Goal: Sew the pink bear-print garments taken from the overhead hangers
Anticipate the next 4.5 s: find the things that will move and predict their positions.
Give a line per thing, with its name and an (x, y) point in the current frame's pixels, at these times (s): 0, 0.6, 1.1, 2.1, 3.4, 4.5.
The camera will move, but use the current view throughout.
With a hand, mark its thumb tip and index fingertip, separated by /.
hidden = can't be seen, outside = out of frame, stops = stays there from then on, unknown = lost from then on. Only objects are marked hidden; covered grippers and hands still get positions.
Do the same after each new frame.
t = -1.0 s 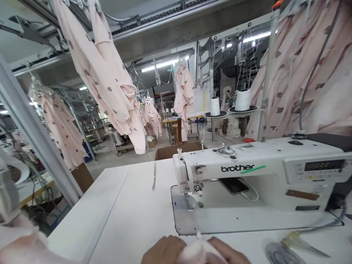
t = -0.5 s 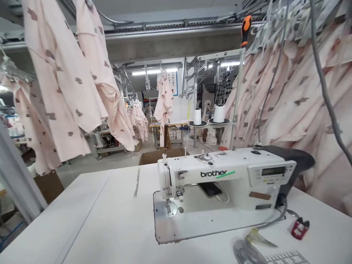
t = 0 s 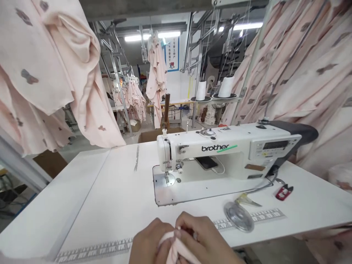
pink bear-print fleece garment: (175, 251) (176, 260) (170, 250) (173, 231) (171, 222) (169, 224)
left hand: (169, 235)/(176, 237) (155, 226)/(161, 226) (164, 209)/(168, 204) (166, 179)/(167, 183) (163, 177)/(164, 178) (163, 174)/(163, 176)
right hand: (178, 229)/(179, 237) (171, 213)/(169, 224) (179, 212)/(169, 216) (176, 179)/(175, 182) (175, 176)/(175, 181) (175, 175)/(175, 178)

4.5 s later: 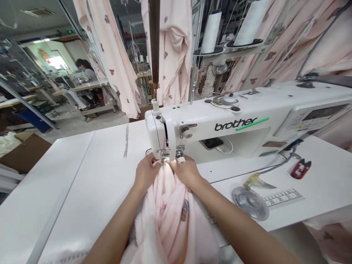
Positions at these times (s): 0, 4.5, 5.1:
left hand: (157, 162)/(157, 163) (136, 166)/(141, 163) (139, 161)/(141, 160)
right hand: (171, 160)/(171, 163) (192, 139)/(197, 133) (188, 143)/(196, 132)

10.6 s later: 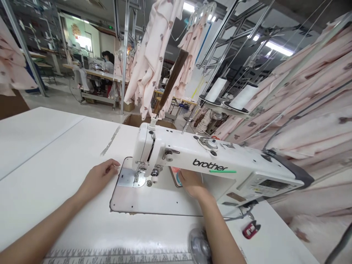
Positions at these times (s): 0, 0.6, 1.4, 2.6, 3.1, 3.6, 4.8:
right hand: (180, 171)/(176, 171) (184, 170)/(179, 165) (192, 176)/(186, 168) (192, 173)/(187, 168) (190, 170)/(186, 165) (188, 172)/(181, 167) (189, 169)/(184, 167)

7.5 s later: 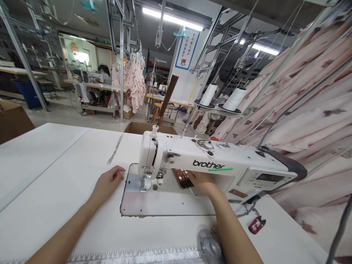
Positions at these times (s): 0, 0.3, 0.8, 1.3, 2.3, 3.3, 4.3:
left hand: (122, 173)/(124, 173) (122, 173)/(124, 173) (123, 172)/(123, 172) (125, 173)/(124, 172) (126, 172)/(123, 174) (122, 170)/(124, 175) (104, 160)/(117, 164)
right hand: (188, 171)/(184, 170) (190, 177)/(185, 177) (196, 171)/(186, 165) (195, 171)/(189, 171) (194, 171)/(186, 166) (193, 173)/(188, 171) (191, 177)/(188, 174)

